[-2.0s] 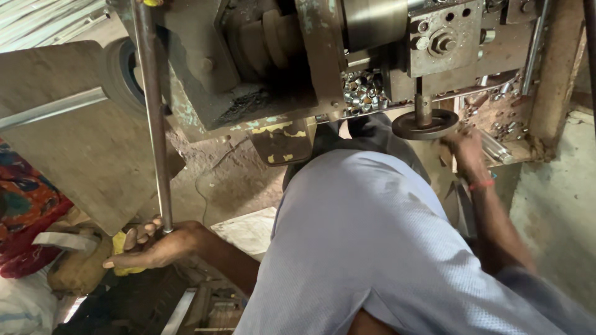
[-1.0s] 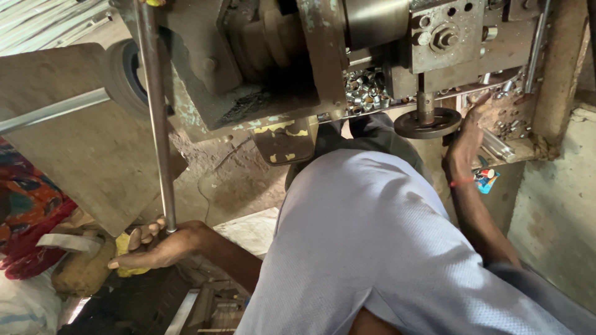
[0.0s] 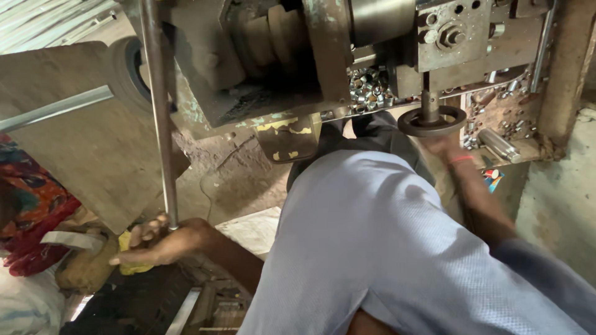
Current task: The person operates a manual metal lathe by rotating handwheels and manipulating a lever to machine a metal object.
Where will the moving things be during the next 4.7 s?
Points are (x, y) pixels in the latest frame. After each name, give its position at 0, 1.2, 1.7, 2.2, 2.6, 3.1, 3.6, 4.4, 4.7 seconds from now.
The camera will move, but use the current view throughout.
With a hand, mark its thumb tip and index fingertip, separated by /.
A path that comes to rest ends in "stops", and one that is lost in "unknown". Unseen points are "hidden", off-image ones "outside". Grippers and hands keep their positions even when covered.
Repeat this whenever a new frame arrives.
left hand: (120, 262)/(140, 232) (114, 264)/(141, 231) (116, 264)/(136, 232) (149, 242)/(125, 260) (119, 266)/(143, 233) (117, 268)/(142, 231) (120, 266)/(142, 232) (125, 259)/(150, 234) (116, 261)/(144, 235)
right hand: (408, 122)/(410, 114) (497, 90)/(459, 128) (417, 116)/(415, 119) (414, 118)/(412, 113) (429, 123)/(422, 112) (488, 104)/(447, 111) (500, 92)/(454, 112) (404, 134)/(403, 126) (409, 129)/(403, 126)

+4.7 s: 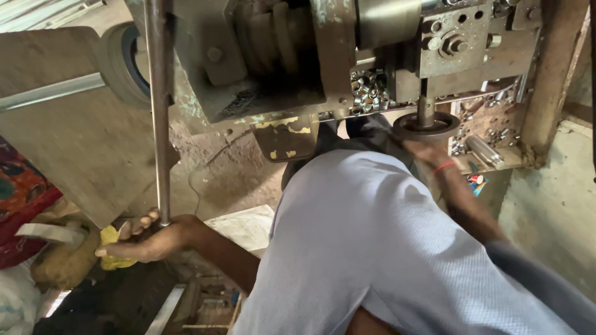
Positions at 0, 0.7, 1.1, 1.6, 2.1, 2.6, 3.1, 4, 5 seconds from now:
left hand: (101, 257)/(132, 231) (103, 256)/(130, 226) (102, 255)/(131, 227) (103, 253)/(131, 225) (119, 255)/(143, 227) (103, 257)/(135, 231) (114, 250)/(111, 230) (103, 257)/(130, 228) (121, 249)/(94, 247)
right hand: (403, 133)/(397, 129) (471, 114)/(439, 116) (483, 101)/(439, 111) (397, 129)/(393, 133) (401, 129)/(401, 124) (422, 129)/(415, 125) (476, 112)/(439, 113) (405, 127)/(405, 127) (429, 116)/(425, 116)

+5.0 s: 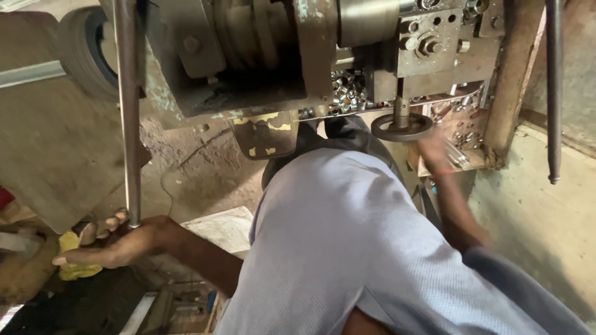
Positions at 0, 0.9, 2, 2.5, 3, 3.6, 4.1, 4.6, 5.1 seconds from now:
long steel lathe lever: (129, 109) (133, 110) (142, 112) (132, 107) (134, 109) (133, 106) (131, 105) (140, 105) (130, 101)
left hand: (83, 255)/(51, 254) (84, 251)/(50, 262) (81, 268)/(114, 238) (75, 262)/(67, 236) (62, 270)/(99, 231) (80, 264)/(87, 229) (63, 268)/(93, 229) (85, 265)/(119, 236) (64, 263)/(96, 231)
right hand: (404, 118)/(400, 117) (458, 100)/(431, 100) (379, 130)/(376, 126) (391, 130)/(389, 127) (452, 103)/(419, 107) (459, 99)/(419, 101) (398, 120)/(386, 115) (385, 123)/(383, 115) (363, 136)/(355, 145)

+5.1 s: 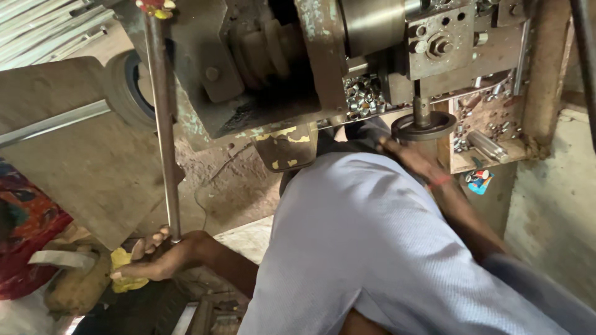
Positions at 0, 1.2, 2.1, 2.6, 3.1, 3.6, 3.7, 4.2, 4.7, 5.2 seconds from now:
left hand: (117, 277)/(142, 247) (115, 280)/(140, 245) (114, 281)/(140, 248) (113, 280)/(139, 246) (109, 272)/(136, 242) (129, 267)/(147, 242) (144, 272)/(166, 244) (133, 276)/(155, 249) (108, 274)/(137, 246) (112, 278)/(141, 248)
right hand: (385, 138)/(378, 148) (476, 114)/(438, 122) (482, 98)/(454, 128) (469, 95)/(446, 111) (389, 135)/(397, 119) (398, 135)/(403, 127) (411, 125)/(414, 115) (382, 129)/(386, 124) (434, 127)/(424, 118) (470, 104)/(452, 109)

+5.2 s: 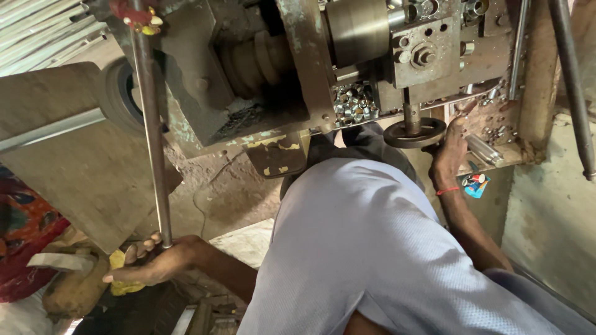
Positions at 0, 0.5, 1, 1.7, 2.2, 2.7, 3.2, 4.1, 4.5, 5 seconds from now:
left hand: (106, 282)/(136, 252) (108, 283)/(134, 251) (106, 280)/(133, 251) (120, 283)/(130, 255) (108, 283)/(135, 252) (110, 286)/(136, 252) (118, 283)/(133, 249) (124, 284)/(131, 257) (113, 287)/(135, 251) (110, 288)/(133, 251)
right hand: (461, 111)/(444, 115) (471, 104)/(444, 135) (397, 137)/(397, 130) (388, 145)/(384, 142) (392, 146)/(392, 151) (470, 105)/(449, 132) (465, 113)/(441, 142) (395, 134)/(385, 125) (413, 134)/(410, 133) (469, 109)/(431, 117)

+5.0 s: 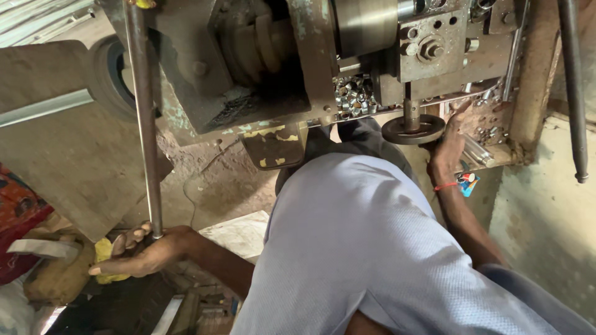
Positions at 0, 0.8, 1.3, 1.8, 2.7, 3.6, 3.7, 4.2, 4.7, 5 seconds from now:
left hand: (96, 278)/(120, 240) (93, 273)/(118, 240) (115, 273)/(110, 247) (89, 278)/(123, 241) (100, 278)/(117, 239) (108, 276)/(131, 246) (108, 274)/(126, 245) (93, 278)/(123, 240) stops
right hand: (467, 108)/(429, 114) (379, 136)/(386, 127) (393, 133)/(388, 128) (414, 126)/(403, 132) (471, 103)/(438, 123) (397, 129)/(386, 126) (396, 132)/(382, 120) (406, 135)/(406, 122) (467, 104)/(428, 112) (473, 102)/(430, 128)

